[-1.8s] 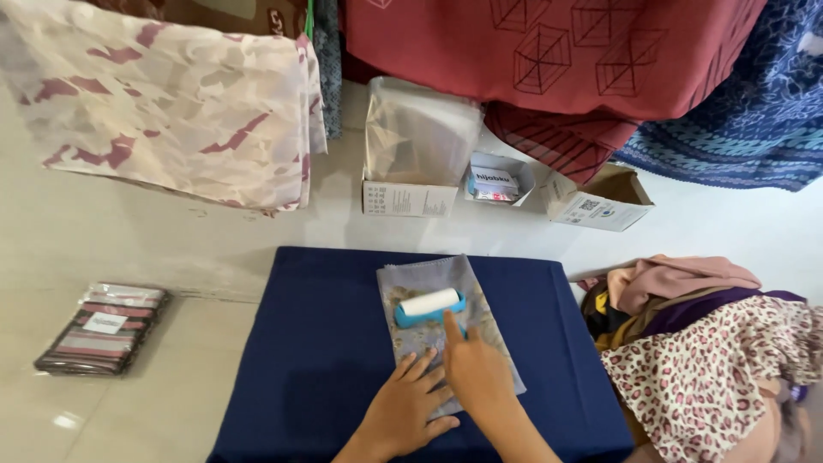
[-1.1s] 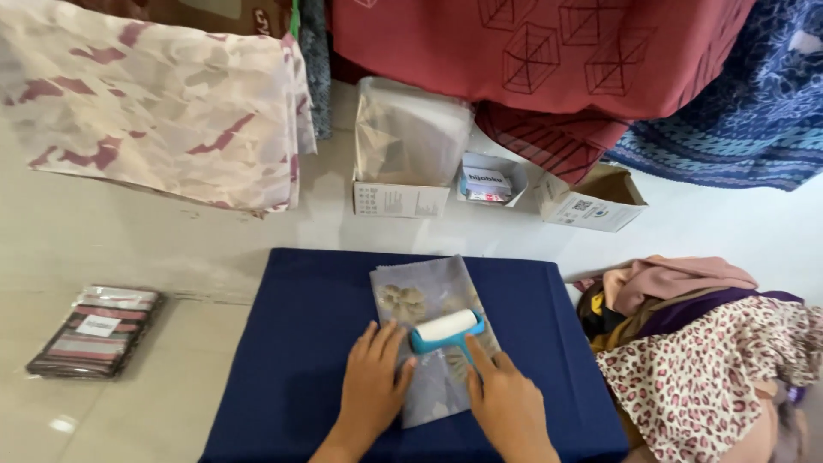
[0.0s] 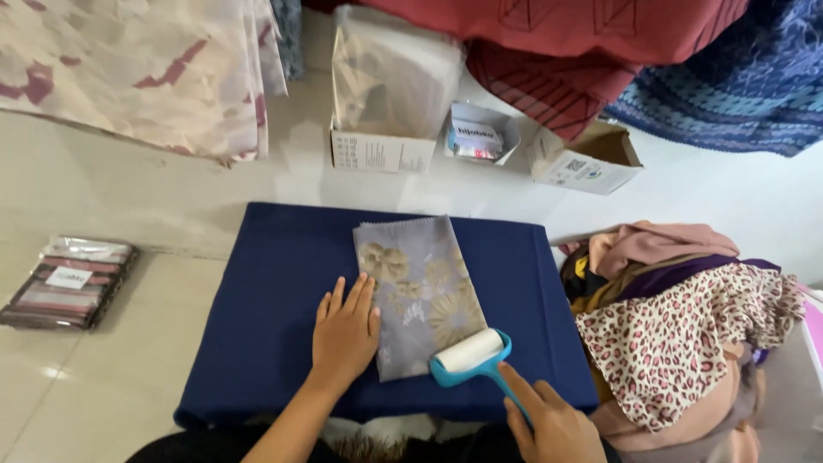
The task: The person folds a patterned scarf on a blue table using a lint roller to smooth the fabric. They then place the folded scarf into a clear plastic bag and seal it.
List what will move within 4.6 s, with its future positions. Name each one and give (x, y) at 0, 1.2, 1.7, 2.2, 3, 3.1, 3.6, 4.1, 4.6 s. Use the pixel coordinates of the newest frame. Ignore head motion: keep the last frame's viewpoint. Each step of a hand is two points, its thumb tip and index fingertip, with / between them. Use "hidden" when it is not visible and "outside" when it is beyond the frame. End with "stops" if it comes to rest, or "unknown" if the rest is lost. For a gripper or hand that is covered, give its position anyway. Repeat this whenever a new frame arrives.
blue lint roller: (476, 363) (501, 366) (654, 145) (627, 160) (631, 170) stops
grey floral scarf: (418, 296) (418, 296) (418, 296) (418, 296) (421, 311) (422, 310) (429, 308) (440, 323) (437, 320)
left hand: (376, 311)/(368, 279) (376, 315)/(368, 284) (379, 316)/(371, 283) (375, 319)/(367, 288) (367, 278)/(349, 256) (368, 279)/(355, 258) (375, 283)/(376, 258) (388, 314)/(387, 294) (391, 298)/(384, 280)
right hand: (509, 406)/(503, 363) (536, 414)/(532, 372) (694, 207)/(711, 171) (652, 177)/(677, 143) (443, 263)/(451, 237) (443, 264)/(451, 238) (463, 272)/(463, 240) (485, 292)/(480, 278) (478, 290)/(475, 273)

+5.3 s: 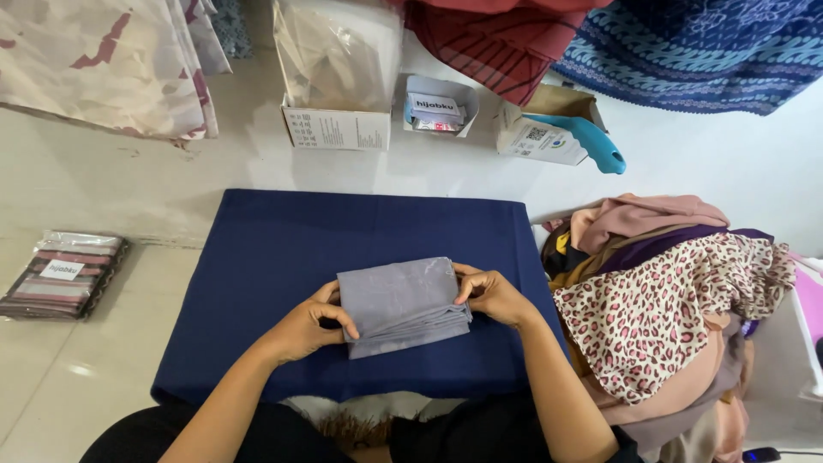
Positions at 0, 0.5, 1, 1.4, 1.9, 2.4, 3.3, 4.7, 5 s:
grey floral scarf: (403, 306) (404, 309) (396, 306) (394, 307) (393, 307) (393, 307) (390, 304) (415, 325) (420, 326)
left hand: (359, 340)/(361, 333) (361, 355)/(361, 356) (350, 356)/(356, 360) (343, 365)/(362, 360) (401, 307)/(391, 271) (412, 341)/(387, 282) (366, 362)/(378, 336) (379, 324)/(372, 271) (370, 324)/(381, 285)
right hand: (452, 311)/(451, 302) (460, 319)/(454, 314) (448, 308)/(432, 297) (416, 344)/(405, 308) (416, 291)/(417, 276) (401, 296)/(421, 258) (428, 334)/(417, 312) (451, 327)/(457, 284) (465, 334)/(463, 294)

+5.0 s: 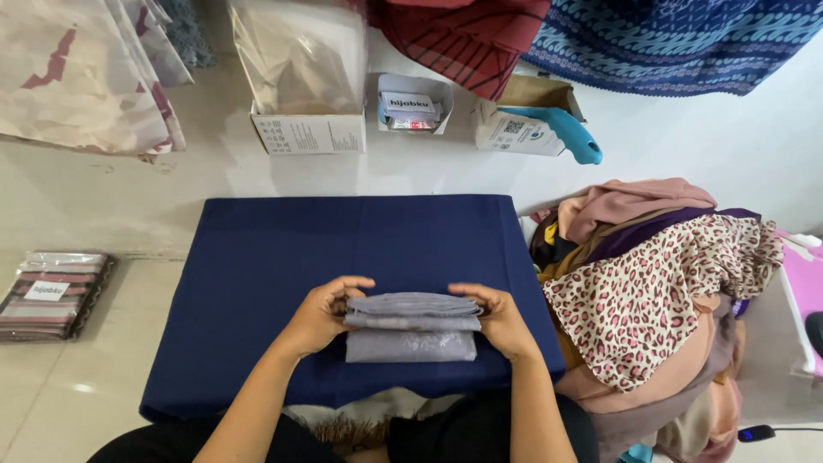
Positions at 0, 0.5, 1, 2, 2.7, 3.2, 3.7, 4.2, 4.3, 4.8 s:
grey floral scarf: (411, 325) (413, 336) (409, 337) (396, 323) (445, 315) (502, 296) (492, 281) stops
clear plastic bag: hidden hidden hidden hidden hidden hidden hidden (291, 61) (288, 42) outside
left hand: (361, 326)/(370, 286) (352, 329)/(372, 346) (358, 329)/(375, 350) (379, 310)/(385, 297) (429, 257)/(434, 237) (279, 55)/outside (266, 9)/outside outside outside outside
right hand: (457, 330)/(454, 291) (477, 324)/(452, 329) (400, 374)/(381, 329) (417, 344)/(412, 302) (461, 330)/(451, 297) (512, 295)/(514, 265) (501, 289)/(505, 259) stops

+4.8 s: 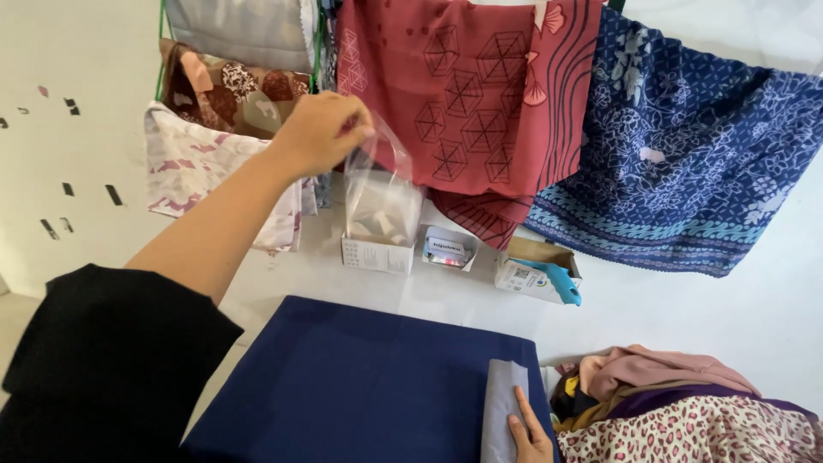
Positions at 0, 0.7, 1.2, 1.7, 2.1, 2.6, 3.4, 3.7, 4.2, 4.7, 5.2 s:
grey floral scarf: (504, 414) (506, 427) (495, 421) (485, 412) (481, 408) (479, 409) (481, 418) (483, 424) (483, 420) (483, 418) (458, 411)
clear plastic bag: (378, 177) (411, 379) (373, 373) (345, 369) (337, 366) (341, 366) (365, 350) (365, 328) (343, 368) stops
left hand: (366, 132)/(356, 139) (441, 314)/(442, 308) (321, 331)/(323, 332) (316, 341)/(286, 325) (366, 398)/(364, 397) (366, 388)/(368, 389) (366, 317)/(366, 314) (352, 329)/(357, 327) (326, 402)/(324, 392) (377, 386)/(376, 382) (373, 385)/(374, 385)
right hand: (511, 421)/(517, 395) (512, 423)/(518, 394) (503, 412)/(508, 384) (488, 406)/(496, 381) (485, 403)/(491, 379) (484, 403)/(490, 378) (485, 411)/(490, 387) (487, 416)/(490, 391) (487, 413)/(492, 388) (487, 411)/(493, 387) (464, 409)/(463, 383)

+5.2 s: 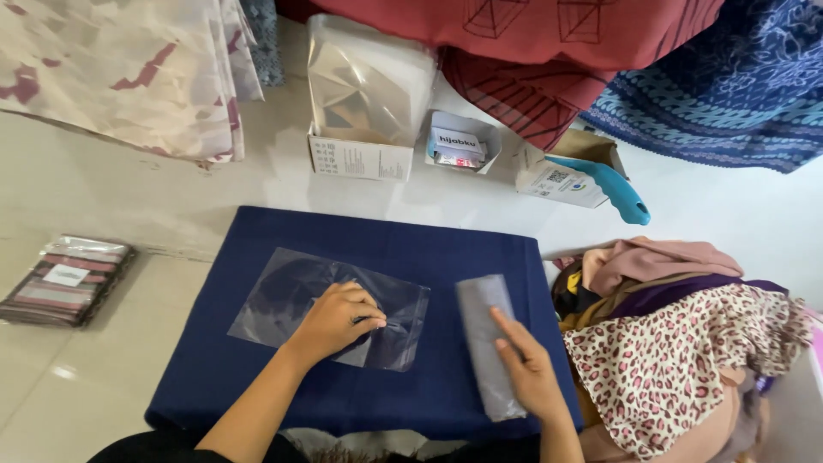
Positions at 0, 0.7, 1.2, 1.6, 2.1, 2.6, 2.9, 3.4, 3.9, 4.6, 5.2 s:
grey floral scarf: (490, 346) (445, 364) (448, 369) (440, 379) (431, 374) (435, 346) (425, 342) (415, 333) (419, 332) (410, 318) (391, 314)
clear plastic bag: (332, 309) (324, 306) (328, 312) (326, 318) (331, 313) (357, 270) (357, 277) (360, 281) (367, 292) (372, 291) (362, 297)
left hand: (383, 324)/(382, 322) (376, 311)/(378, 306) (383, 322)/(386, 315) (385, 324)/(386, 323) (378, 318)/(381, 306) (338, 304)/(350, 286) (351, 310)/(394, 298) (369, 310)/(396, 330) (354, 306)/(384, 319) (358, 314)/(379, 324) (355, 306)/(346, 271)
right hand: (497, 344)/(492, 312) (451, 362)/(419, 334) (457, 369)/(410, 354) (444, 363)/(413, 348) (436, 362)/(411, 323) (440, 335)/(423, 291) (433, 335)/(414, 287) (429, 335)/(423, 281) (419, 383)/(430, 327) (420, 368)/(397, 337) (426, 368)/(406, 340)

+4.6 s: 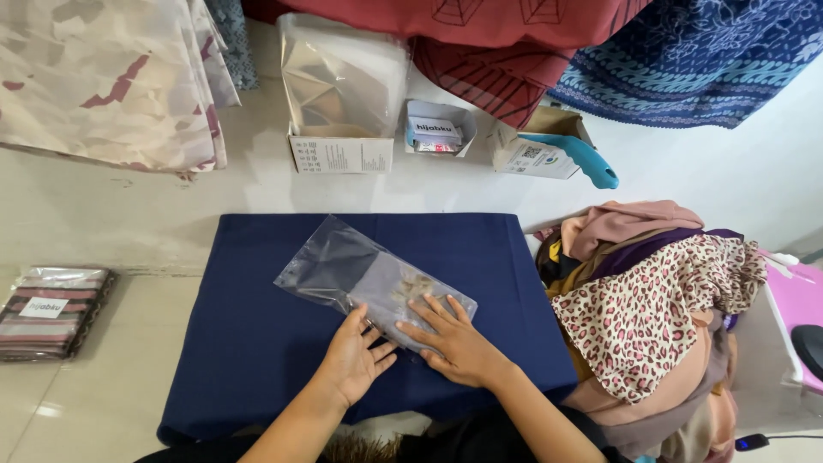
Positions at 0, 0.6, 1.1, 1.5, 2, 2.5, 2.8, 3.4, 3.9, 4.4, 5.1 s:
grey floral scarf: (410, 304) (392, 301) (387, 305) (379, 296) (356, 286) (353, 283) (344, 282) (355, 296) (355, 303) stops
clear plastic bag: (369, 283) (362, 289) (367, 290) (364, 288) (360, 290) (362, 289) (359, 290) (374, 297) (379, 299) stops
left hand: (359, 306)/(379, 315) (357, 297)/(343, 265) (386, 311)/(378, 272) (386, 312)/(382, 276) (385, 311)/(378, 276) (382, 306)/(378, 270) (339, 285)/(330, 255) (361, 312)/(333, 279) (356, 300)/(337, 268) (357, 303)/(334, 272) (309, 281)/(304, 270)
right hand: (425, 349)/(400, 324) (432, 348)/(409, 324) (427, 359)/(409, 340) (413, 352)/(395, 333) (385, 336)/(383, 328) (386, 335)/(387, 331) (390, 337)/(376, 313) (443, 306)/(433, 294) (365, 300)/(375, 262) (363, 302)/(385, 266) (426, 258)/(420, 248)

